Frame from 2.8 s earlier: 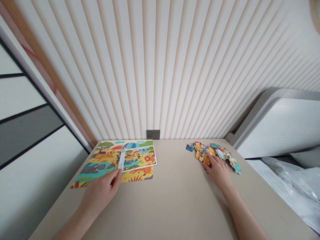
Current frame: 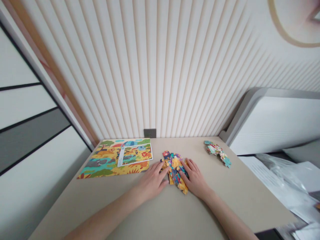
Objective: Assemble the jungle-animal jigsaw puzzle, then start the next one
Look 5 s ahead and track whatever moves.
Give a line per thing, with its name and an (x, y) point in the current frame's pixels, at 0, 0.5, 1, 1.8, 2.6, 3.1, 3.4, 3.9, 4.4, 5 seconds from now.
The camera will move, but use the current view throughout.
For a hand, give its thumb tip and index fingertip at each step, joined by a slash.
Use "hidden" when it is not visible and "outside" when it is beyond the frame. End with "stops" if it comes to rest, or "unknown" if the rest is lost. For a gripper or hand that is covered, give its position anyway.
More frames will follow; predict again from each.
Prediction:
folded puzzle picture sheet: (135, 155) (135, 155) (133, 158) (119, 158) (138, 171) (125, 157) (130, 158) stops
pile of purple and yellow puzzle pieces: (175, 171) (160, 175) (160, 175) (160, 175) (160, 175) (160, 175) (160, 175) (151, 163) (159, 164) (164, 161)
left hand: (167, 181)/(170, 168) (134, 161)/(134, 153) (124, 154)/(126, 153) (103, 137)/(104, 138) (123, 161)/(127, 155) (118, 152)/(119, 150) (121, 152)/(117, 144) (125, 167)/(129, 164) (132, 170)/(136, 167) (143, 184)/(147, 182)
right hand: (180, 172)/(181, 161) (181, 172)/(179, 164) (182, 172)/(181, 163) (181, 170)/(178, 162) (156, 158)/(149, 158) (170, 174)/(169, 161) (171, 179)/(168, 164) (168, 189)/(163, 169) (174, 177)/(169, 163) (176, 163)/(175, 157)

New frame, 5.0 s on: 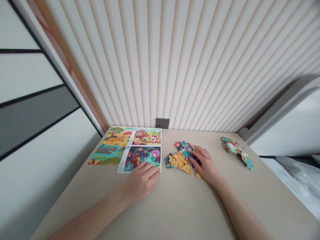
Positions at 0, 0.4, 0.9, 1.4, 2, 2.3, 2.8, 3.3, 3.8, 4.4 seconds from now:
teal puzzle piece: hidden hidden hidden hidden hidden hidden (179, 175) (166, 194) (164, 184) (165, 184)
left hand: (157, 177)/(160, 176) (161, 190)/(164, 188) (162, 192)/(164, 190) (162, 192)/(164, 191) (161, 192)/(163, 192) (161, 192)/(162, 191) (163, 187)/(167, 175) (164, 200)/(162, 185) (163, 195)/(156, 185) (162, 192)/(159, 181)
right hand: (192, 159)/(189, 152) (184, 170)/(183, 161) (186, 168)/(183, 164) (189, 163)/(188, 160) (191, 159)/(190, 152) (174, 181)/(175, 170) (180, 165)/(181, 177) (168, 188)/(166, 195) (173, 177)/(172, 164) (190, 158)/(191, 150)

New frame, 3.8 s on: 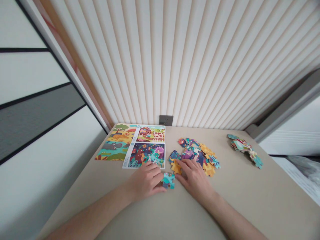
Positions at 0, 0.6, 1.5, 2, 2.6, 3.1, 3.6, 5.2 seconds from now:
pile of purple and yellow puzzle pieces: (195, 155) (192, 153) (196, 154) (196, 154) (196, 154) (191, 153) (193, 164) (189, 171)
teal puzzle piece: (169, 180) (169, 180) (167, 183) (169, 187) (171, 201) (175, 215) stops
left hand: (167, 191)/(160, 181) (167, 188)/(163, 177) (166, 190)/(160, 180) (167, 198)/(160, 184) (169, 199)/(162, 189) (163, 176)/(165, 175) (158, 173)/(163, 167) (111, 146)/(106, 143)
right hand: (178, 174)/(176, 161) (195, 155)/(196, 147) (179, 168)/(180, 159) (185, 168)/(184, 160) (185, 170)/(182, 169) (193, 163)/(193, 147) (193, 181)/(188, 164) (161, 154)/(161, 147)

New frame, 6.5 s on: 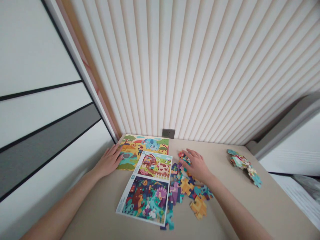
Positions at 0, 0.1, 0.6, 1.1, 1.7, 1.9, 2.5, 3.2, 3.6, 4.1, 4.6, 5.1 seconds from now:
assembled jungle-animal puzzle: (141, 149) (141, 148) (144, 151) (149, 153) (156, 153) (157, 153) (161, 152) (164, 152) (164, 152) (164, 152) (172, 153) (181, 154)
folded puzzle picture sheet: (149, 183) (149, 183) (146, 189) (147, 190) (150, 190) (150, 190) (152, 190) (156, 190) (158, 187) (153, 185) (159, 185) (161, 186)
pile of purple and yellow puzzle pieces: (187, 185) (188, 186) (189, 199) (193, 210) (196, 213) (198, 214) (198, 214) (203, 212) (195, 204) (191, 202) (195, 204) (200, 205)
left hand: (121, 156)/(122, 148) (122, 158)/(123, 149) (125, 160)/(125, 151) (129, 160)/(128, 151) (136, 160)/(134, 151) (138, 160)/(136, 151) (139, 167)/(139, 153) (144, 168)/(144, 153) (144, 165)/(143, 152) (140, 168)/(142, 153) (149, 168)/(150, 153) (156, 171)/(158, 155)
right hand: (180, 162)/(180, 154) (180, 163)/(180, 153) (180, 182)/(175, 170) (185, 193)/(177, 181) (194, 194)/(183, 185) (196, 193)/(184, 186) (199, 196)/(186, 187) outside/(207, 201) (193, 238)/(190, 204) (201, 199)/(199, 177) (211, 206)/(206, 183) (216, 192)/(209, 178)

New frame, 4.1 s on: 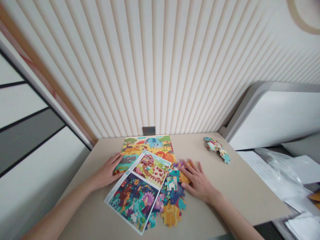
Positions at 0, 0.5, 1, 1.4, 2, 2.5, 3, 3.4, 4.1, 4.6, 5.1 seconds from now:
assembled jungle-animal puzzle: (146, 150) (155, 150) (163, 149) (166, 149) (176, 149) (177, 149) (177, 149) (179, 148) (186, 146) (193, 147) (195, 146)
folded puzzle picture sheet: (141, 185) (146, 184) (147, 184) (149, 184) (153, 180) (154, 177) (154, 177) (156, 176) (163, 176) (170, 177) (173, 176)
pile of purple and yellow puzzle pieces: (174, 191) (178, 191) (183, 190) (184, 189) (190, 190) stops
stack of teal and cream puzzle pieces: (217, 148) (217, 148) (217, 148) (217, 148) (217, 148) (215, 147) (222, 154) (224, 159) (228, 165) stops
left hand: (123, 171)/(123, 156) (132, 169)/(132, 154) (139, 170)/(140, 154) (141, 172)/(145, 157) (146, 166)/(153, 155) (150, 158)/(155, 150) (151, 155)/(154, 147) (154, 154)/(156, 146) (163, 152)/(165, 144) (171, 152)/(172, 144) (173, 151)/(174, 143)
right hand: (182, 186)/(179, 167) (191, 190)/(186, 171) (194, 176)/(188, 166) (196, 168)/(191, 159) (207, 167)/(202, 159) (205, 149)/(205, 138) (217, 155)/(214, 147) (220, 161)/(217, 154) (225, 169)/(222, 159) (228, 169)/(225, 161) (225, 170)/(227, 156)

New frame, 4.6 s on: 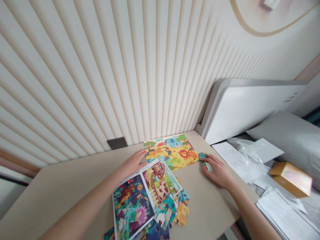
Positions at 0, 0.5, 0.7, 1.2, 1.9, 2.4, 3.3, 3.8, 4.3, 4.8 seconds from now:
stack of teal and cream puzzle pieces: (207, 163) (207, 163) (206, 162) (201, 163) (106, 158) (83, 175) (93, 172) (93, 172) (97, 169) (90, 170)
small bunch of teal and green puzzle pieces: hidden hidden hidden hidden (203, 161) (203, 161) (201, 156) (205, 157) (196, 152) (96, 162)
left hand: (147, 162)/(148, 152) (150, 161)/(150, 151) (147, 160)/(148, 151) (139, 161)/(141, 153) (92, 166)/(95, 158) (70, 173)/(72, 163) (67, 184)/(60, 171) (72, 186)/(61, 172) (85, 182)/(81, 167) (86, 179)/(79, 166)
right hand: (205, 168)/(202, 159) (203, 170)/(204, 155) (204, 168)/(203, 155) (199, 167)/(196, 158) (100, 168)/(97, 156) (66, 190)/(65, 166) (202, 160)/(202, 152) (206, 159)/(205, 154) (194, 153)/(193, 151) (95, 169)/(97, 161)

